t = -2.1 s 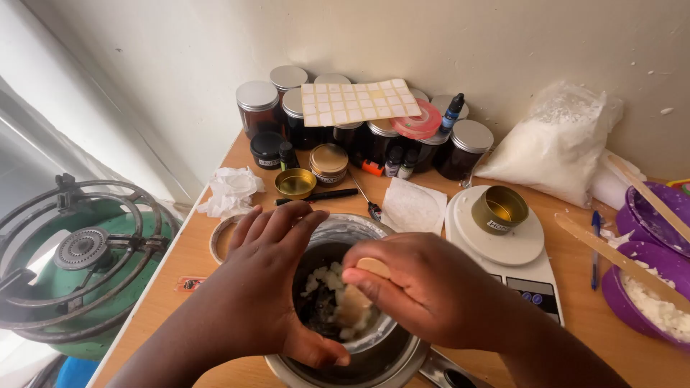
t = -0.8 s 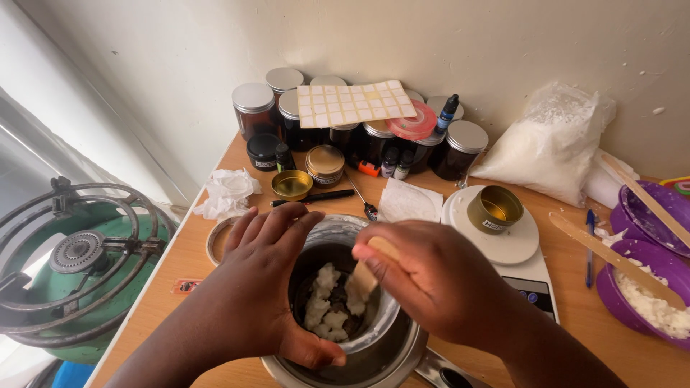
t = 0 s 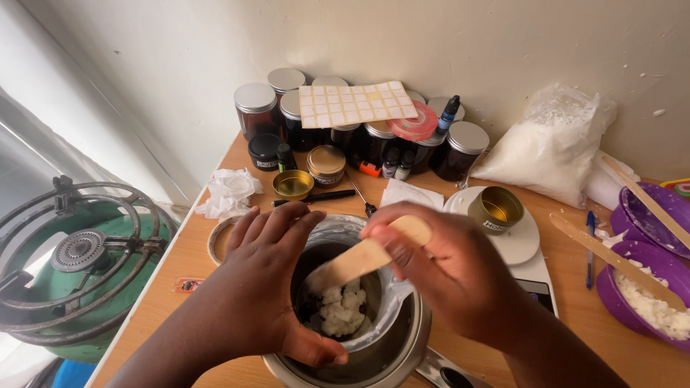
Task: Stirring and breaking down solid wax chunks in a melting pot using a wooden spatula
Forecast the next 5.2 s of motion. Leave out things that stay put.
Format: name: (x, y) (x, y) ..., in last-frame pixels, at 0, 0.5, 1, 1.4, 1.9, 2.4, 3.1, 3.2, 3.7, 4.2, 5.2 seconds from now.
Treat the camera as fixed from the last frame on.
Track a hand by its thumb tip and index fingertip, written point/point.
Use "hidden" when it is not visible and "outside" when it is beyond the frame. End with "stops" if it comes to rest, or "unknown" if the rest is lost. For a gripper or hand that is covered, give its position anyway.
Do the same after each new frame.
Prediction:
wooden stirring spatula: (364, 257) (366, 284) (377, 249) (351, 265) (356, 288) (356, 268) (355, 253) (342, 264) (362, 263) (376, 267) (366, 252)
right hand: (383, 233)/(365, 244) (350, 283)/(363, 293) (400, 229)/(379, 235) (367, 231)/(352, 244) (349, 263)/(350, 273) (358, 266)/(348, 269) (366, 242)/(353, 240) (340, 262)/(334, 265) (371, 249)/(357, 250) (369, 243)/(364, 242) (375, 242)/(356, 238)

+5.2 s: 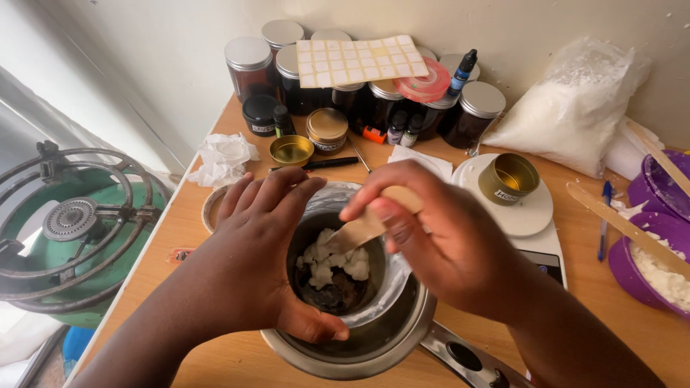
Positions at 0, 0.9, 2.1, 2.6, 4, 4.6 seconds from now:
wooden stirring spatula: (370, 222) (362, 225) (358, 221) (373, 220) (370, 236) (371, 241)
right hand: (381, 211)/(359, 206) (356, 224)/(340, 230) (367, 209)/(345, 209) (400, 193)/(374, 196) (391, 214)/(369, 219) (401, 257)/(346, 272)

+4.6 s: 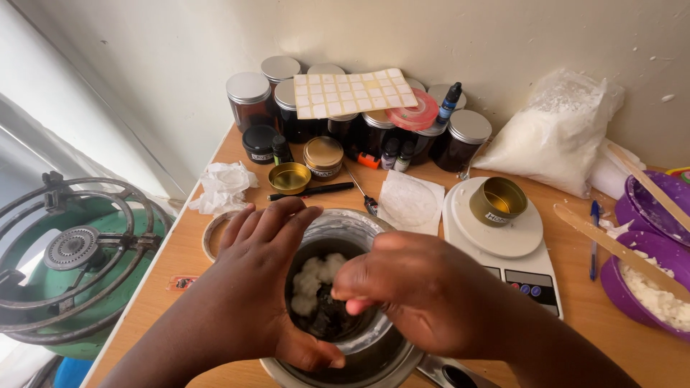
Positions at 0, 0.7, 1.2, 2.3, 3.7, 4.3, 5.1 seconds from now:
wooden stirring spatula: (363, 268) (364, 272) (347, 288) (369, 248) (357, 253) (358, 248) (379, 278)
left hand: (334, 374)/(320, 213) (336, 372)/(318, 210) (335, 373)/(321, 211) (338, 368)/(317, 210) (336, 369)/(317, 211) (335, 369)/(318, 211) (330, 333)/(310, 200)
right hand: (393, 282)/(341, 297) (360, 252)/(351, 261) (348, 270)/(337, 283) (386, 226)/(367, 227) (368, 238)/(350, 239) (370, 242)/(345, 242) (383, 243)/(365, 260)

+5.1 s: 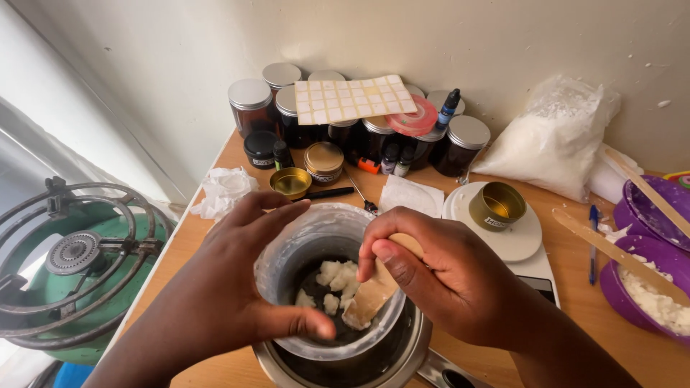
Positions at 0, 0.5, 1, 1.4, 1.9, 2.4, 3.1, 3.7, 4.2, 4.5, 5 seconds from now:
wooden stirring spatula: (381, 282) (391, 288) (392, 276) (408, 255) (371, 276) (397, 256) (367, 282) (363, 280) (360, 302) (363, 286) (367, 289)
translucent plastic melting jug: (331, 281) (331, 280) (335, 269) (346, 294) (345, 304) (347, 306) (345, 304) (345, 308) stops
left hand: (332, 337)/(313, 206) (263, 212)/(269, 255) (274, 236)/(275, 241) (296, 255)/(306, 231) (300, 263)/(312, 234) (299, 265)/(311, 234) (297, 263)/(309, 232) (299, 267)/(314, 237) (300, 269)/(312, 235) (301, 270)/(313, 237) (304, 274)/(316, 239)
right hand: (384, 247)/(367, 264) (396, 259)/(376, 272) (397, 258)/(374, 273) (418, 226)/(394, 237) (385, 254)/(363, 262) (415, 250)/(389, 240) (365, 290)/(355, 289) (358, 282)/(338, 283) (361, 295)/(346, 297) (375, 297)/(358, 284) (358, 289)/(351, 289)

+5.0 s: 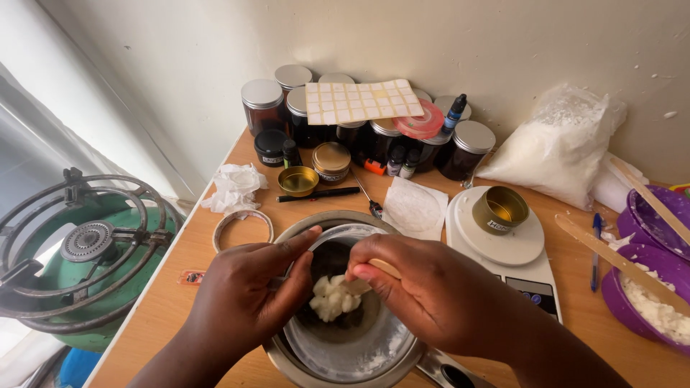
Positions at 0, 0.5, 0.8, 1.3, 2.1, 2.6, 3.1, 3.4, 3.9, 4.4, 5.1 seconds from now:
wooden stirring spatula: (369, 276) (373, 282) (372, 272) (365, 276) (386, 263) (353, 274) (375, 258) (363, 268) (374, 257) (384, 259) (360, 267)
right hand: (360, 275)/(353, 277) (367, 289)/(354, 284) (371, 284)/(350, 273) (352, 285)/(346, 285) (373, 270)/(365, 270) (343, 281)/(328, 283) (374, 267)/(358, 257) (352, 274)/(331, 270) (380, 267)/(356, 255) (376, 263)/(366, 262) (372, 274)/(362, 272)

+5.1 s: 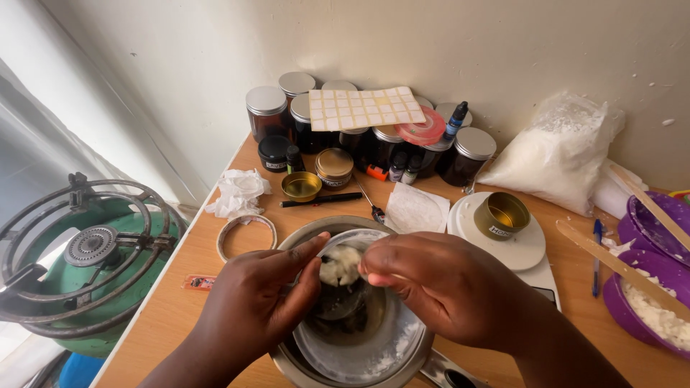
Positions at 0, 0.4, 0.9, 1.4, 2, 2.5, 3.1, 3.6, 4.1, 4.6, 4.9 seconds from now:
wooden stirring spatula: (367, 273) (368, 275) (349, 264) (366, 287) (362, 281) (365, 271) (382, 261) (362, 281) (365, 272) (370, 268) (362, 271)
right hand: (379, 279)/(369, 277) (359, 279)/(344, 278) (373, 300)/(348, 295) (359, 278)/(358, 287) (354, 289)/(334, 290) (377, 280)/(363, 271) (374, 266)/(364, 266) (356, 279)/(338, 289) (371, 279)/(350, 269) (381, 274)/(368, 270) (371, 280)/(348, 271)

